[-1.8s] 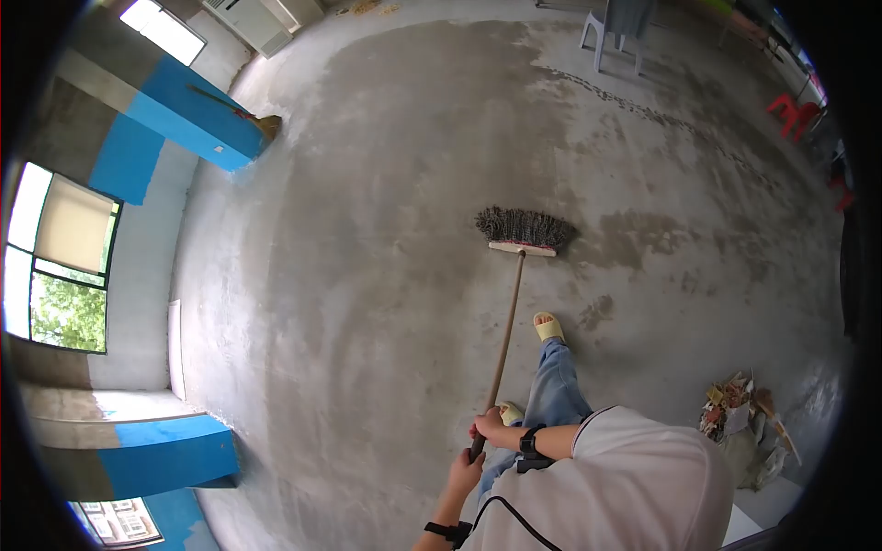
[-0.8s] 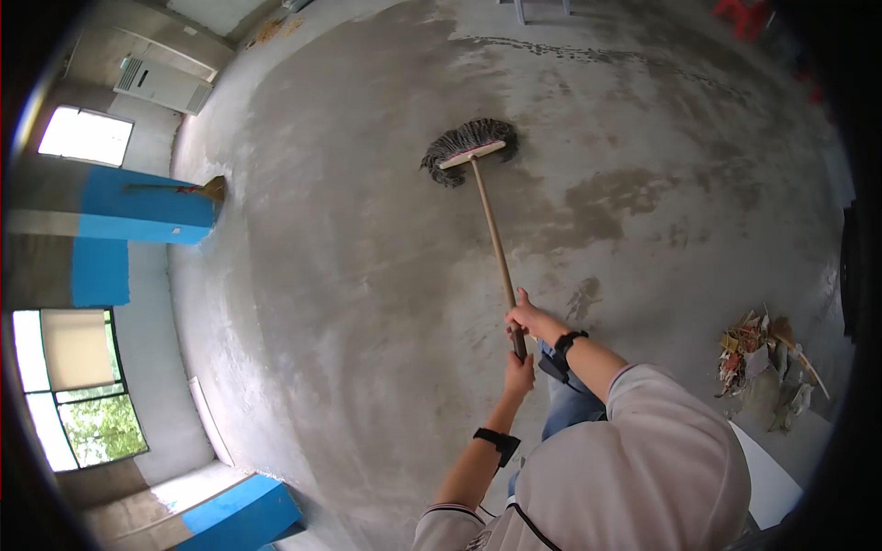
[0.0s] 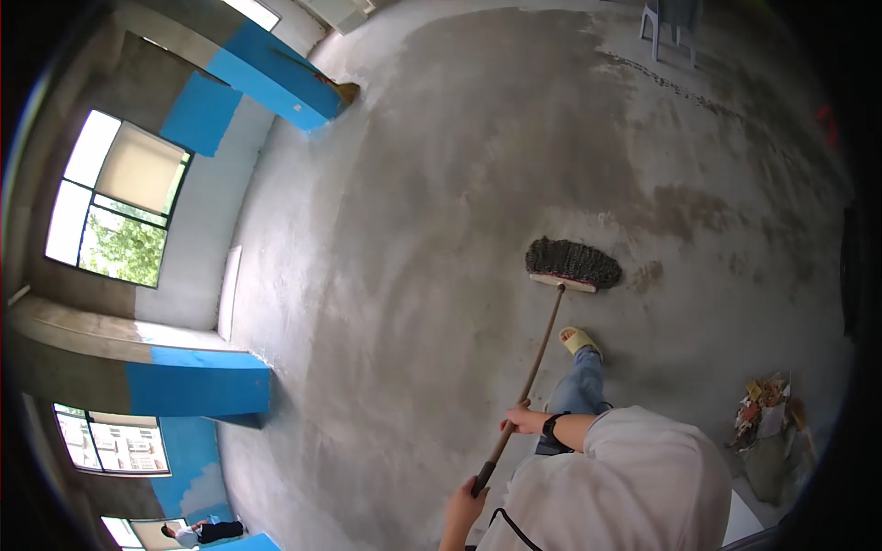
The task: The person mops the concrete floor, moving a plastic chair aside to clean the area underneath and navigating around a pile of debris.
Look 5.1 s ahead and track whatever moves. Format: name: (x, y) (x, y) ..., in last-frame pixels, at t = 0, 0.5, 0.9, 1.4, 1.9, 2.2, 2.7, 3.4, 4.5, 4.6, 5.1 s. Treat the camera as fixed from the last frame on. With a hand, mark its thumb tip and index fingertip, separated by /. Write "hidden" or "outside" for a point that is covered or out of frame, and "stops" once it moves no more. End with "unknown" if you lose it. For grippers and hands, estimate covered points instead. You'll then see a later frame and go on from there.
string mop with wooden handle: (540, 353) (541, 338) (570, 238) (564, 237) (512, 347) (484, 420) (504, 386) (553, 298) (457, 499) (465, 490) (495, 413)
left hand: (488, 488)/(478, 482) (505, 482)/(495, 473) (585, 353)/(574, 353) (560, 359)/(552, 366) (466, 458)/(459, 458) (417, 525)/(412, 522) (444, 507)/(444, 503) (539, 413)/(532, 410) outside outside (466, 503)/(456, 499)
right hand: (506, 412)/(515, 401) (521, 410)/(530, 395) (578, 285)/(579, 283) (558, 297)/(557, 299) (502, 385)/(497, 389) (491, 461)/(491, 462) (473, 463)/(477, 456) (544, 359)/(544, 340) (429, 547)/(430, 544) (439, 541)/(437, 538) (483, 441)/(479, 437)

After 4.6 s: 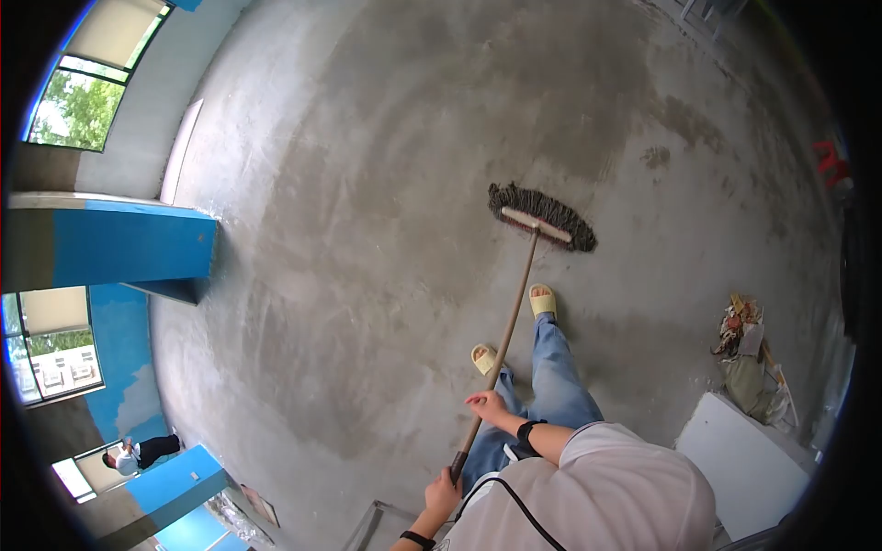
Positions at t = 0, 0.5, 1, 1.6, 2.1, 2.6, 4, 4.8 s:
string mop with wooden handle: (514, 314) (581, 179) (540, 259) (391, 496) (409, 478) (434, 429) (356, 505) (388, 481)
left hand: (461, 478)/(450, 472) (563, 295)/(546, 292) (502, 398)/(489, 398) outside outside (399, 521)/(395, 521) outside (369, 548)/(363, 546)
right hand: (471, 403)/(467, 399) (551, 230)/(544, 226) (517, 305)/(538, 274) (386, 513)/(388, 506) (405, 509)/(410, 510) (427, 459)/(431, 457) (364, 503)/(365, 504) (391, 495)/(398, 489)

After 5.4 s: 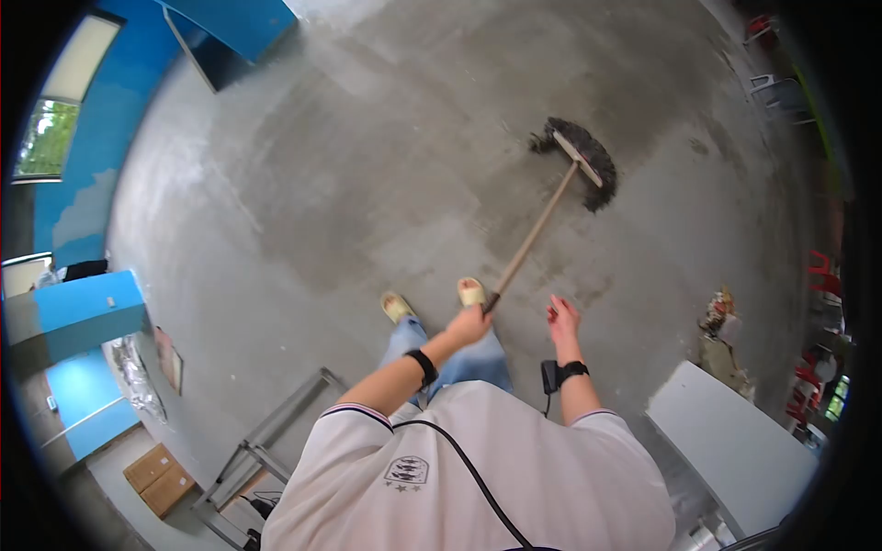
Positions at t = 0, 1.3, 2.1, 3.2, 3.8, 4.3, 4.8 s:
string mop with wooden handle: (546, 216) (365, 308) (342, 343) (225, 384) (302, 355) (341, 331) (275, 368)
left hand: (492, 314)/(478, 310) (235, 405)/(239, 385) (328, 347)/(343, 334) (208, 393)/(208, 385) (281, 357)/(294, 345) (301, 359)/(320, 348) (255, 390)/(257, 381)
right hand: (552, 296)/(558, 298) (338, 308)/(336, 307) (237, 390)/(252, 379) (160, 411)/(170, 415) (217, 385)/(230, 388) (260, 376)/(276, 375) (225, 400)/(238, 401)

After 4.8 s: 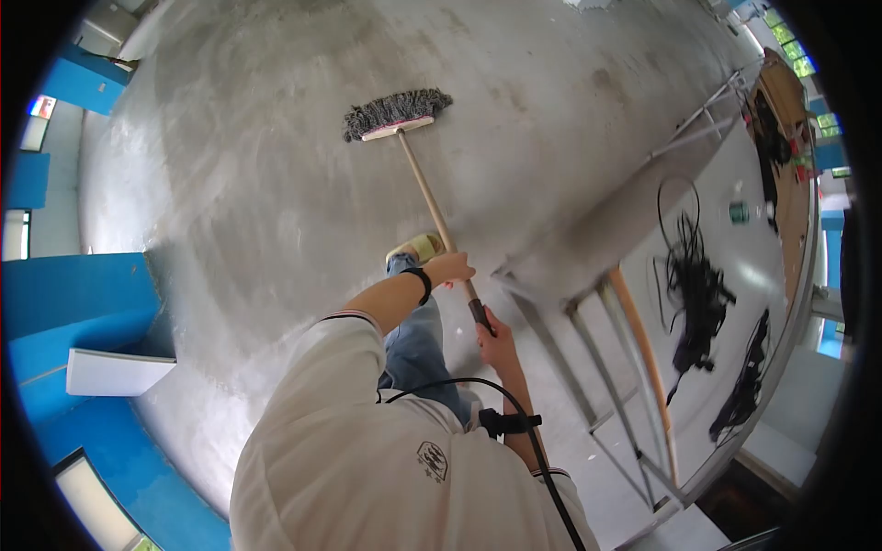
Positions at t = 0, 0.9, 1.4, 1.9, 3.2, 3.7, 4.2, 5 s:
string mop with wooden handle: (427, 196) (454, 321) (390, 165) (393, 93) (378, 55) outside outside outside
left hand: (470, 273)/(459, 274) (486, 421)/(477, 415) (446, 241)/(436, 221) (450, 174)/(442, 156) (417, 98)/(389, 89) (388, 36)/(366, 36) outside outside
right hand: (478, 327)/(483, 306) (486, 469)/(496, 453) (434, 283)/(446, 271) (436, 184)/(442, 183) (440, 126)/(450, 126) (383, 7)/(388, 11) outside outside

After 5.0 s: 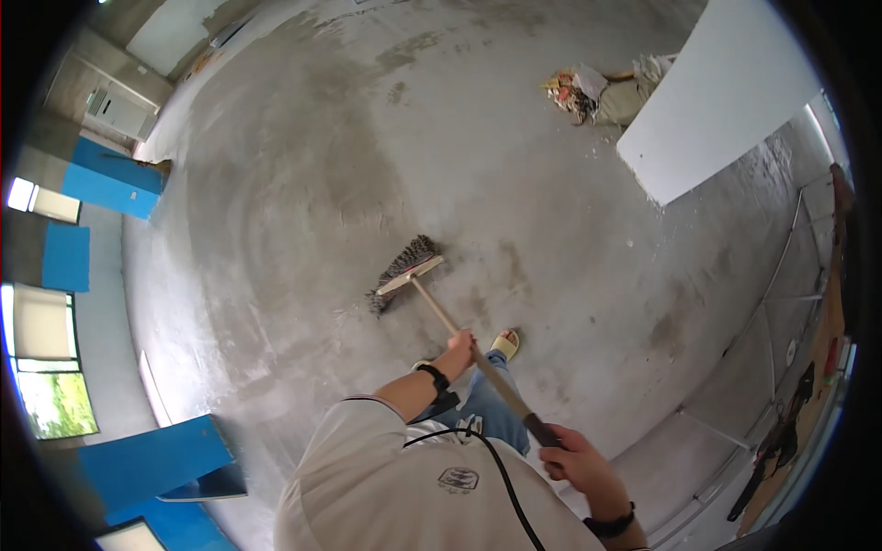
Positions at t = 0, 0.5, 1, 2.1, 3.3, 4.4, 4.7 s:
string mop with wooden handle: (452, 326) (547, 334) (471, 225) (430, 234) (424, 194) (443, 211) (447, 210)
left hand: (470, 330)/(469, 335) (555, 364)/(553, 362) (486, 265)/(483, 257) (477, 304)/(463, 302) (464, 264)/(459, 258) (498, 262)/(493, 254) (486, 285)/(481, 277)
right hand: (540, 454)/(533, 434) (614, 478)/(625, 450) (504, 322)/(513, 302) (486, 360)/(495, 342) (457, 289)/(464, 273) (502, 310)/(511, 287) (485, 319)/(497, 303)

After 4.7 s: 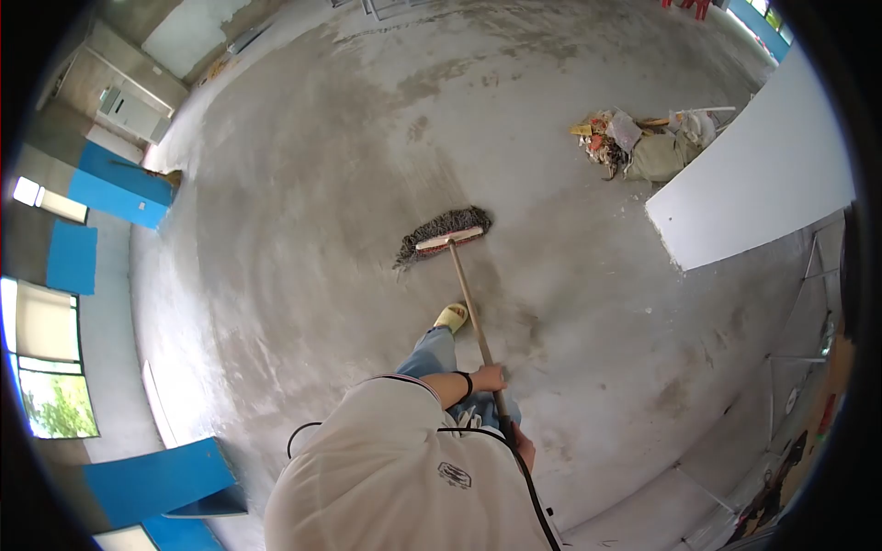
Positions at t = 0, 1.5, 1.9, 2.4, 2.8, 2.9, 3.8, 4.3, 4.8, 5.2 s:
string mop with wooden handle: (473, 310) (421, 180) (449, 228) (420, 152) (388, 99) (382, 88) (364, 44) (366, 51) (413, 97) (416, 99)
left hand: (505, 387)/(501, 375) (462, 228)/(473, 223) (488, 296)/(492, 289) (446, 210)/(440, 197) (423, 146)/(426, 144) (411, 134)/(412, 128) (383, 71)/(381, 70) (395, 76)/(397, 72) (454, 140)/(447, 152) (445, 155)/(441, 162)
right hand: (503, 439)/(516, 421) (474, 273)/(483, 252) (490, 344)/(502, 319) (446, 231)/(456, 214) (402, 133)/(409, 126) (391, 116)/(397, 110) (371, 61)/(379, 57) (379, 63)/(384, 63) (435, 131)/(449, 122) (434, 153)/(442, 143)

